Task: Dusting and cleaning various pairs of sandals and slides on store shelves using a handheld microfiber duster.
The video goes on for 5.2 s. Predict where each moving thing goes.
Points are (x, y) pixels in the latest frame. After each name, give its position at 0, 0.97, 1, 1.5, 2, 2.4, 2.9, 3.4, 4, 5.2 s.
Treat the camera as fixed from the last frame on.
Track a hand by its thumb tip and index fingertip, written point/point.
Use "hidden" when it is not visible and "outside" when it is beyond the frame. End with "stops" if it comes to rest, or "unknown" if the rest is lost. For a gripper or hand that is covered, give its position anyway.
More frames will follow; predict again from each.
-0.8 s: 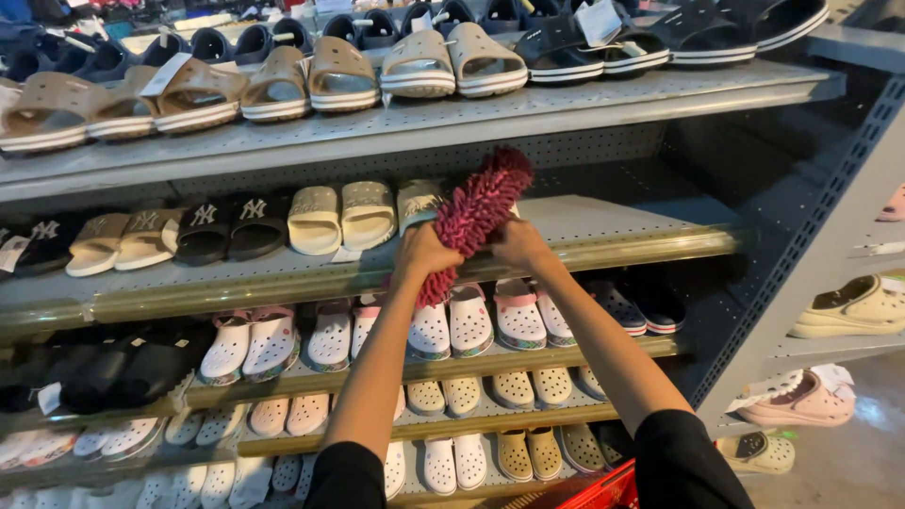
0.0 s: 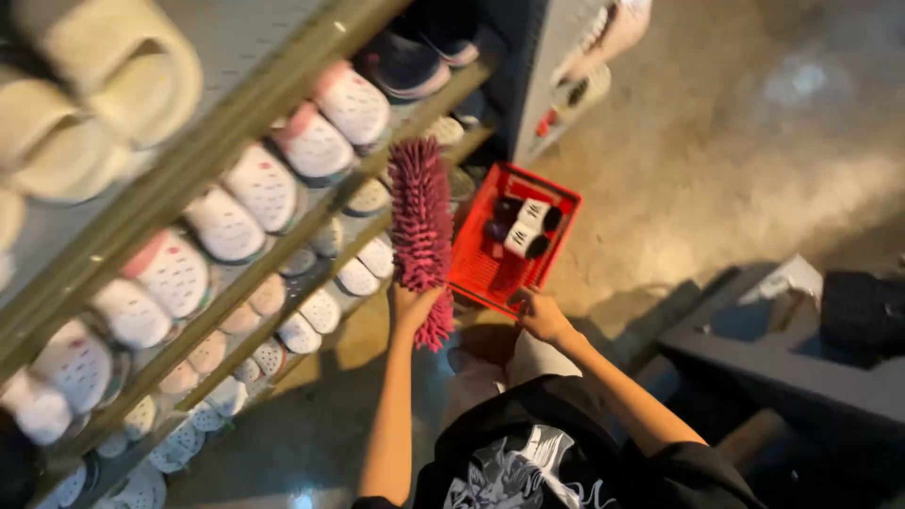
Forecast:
pink microfiber duster: (421, 233) (460, 252) (461, 252) (451, 288) (486, 200) (367, 243) (379, 276) (276, 345) (339, 335) (245, 421)
pair of black slides with white NY straps: (525, 228) (513, 203) (513, 204) (528, 214) (530, 191) (510, 177) (484, 212) (464, 230) (518, 274) (466, 253)
left hand: (441, 281)/(430, 263) (498, 283)/(477, 262) (499, 283)/(480, 262) (489, 310)/(469, 302) (532, 281)/(463, 246) (407, 356)/(369, 322) (439, 364)/(411, 344) (346, 458)/(311, 424) (379, 414)/(367, 394) (324, 453)/(286, 444)
right hand: (522, 310)/(510, 297) (518, 208)/(519, 201) (518, 205)/(516, 200) (549, 213)/(538, 210) (554, 168)/(531, 168) (570, 158)/(523, 155) (537, 206)/(494, 191) (541, 275)/(535, 242) (593, 302)/(557, 279) (508, 229)/(480, 218)

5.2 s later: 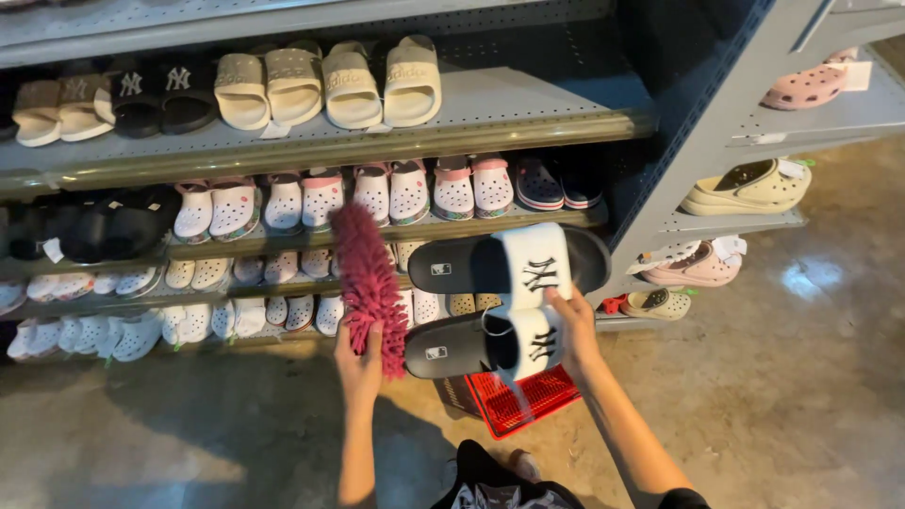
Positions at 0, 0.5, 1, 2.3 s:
pink microfiber duster: (368, 283) (471, 342) (394, 302) (483, 195)
pair of black slides with white NY straps: (516, 301) (514, 274) (507, 261) (549, 120)
left hand: (383, 326)/(367, 312) (456, 365)/(452, 350) (468, 343)/(445, 319) (507, 238)/(480, 222)
right hand: (547, 290)/(538, 280) (555, 278)/(537, 291) (546, 288)/(518, 273) (593, 210)/(592, 175)

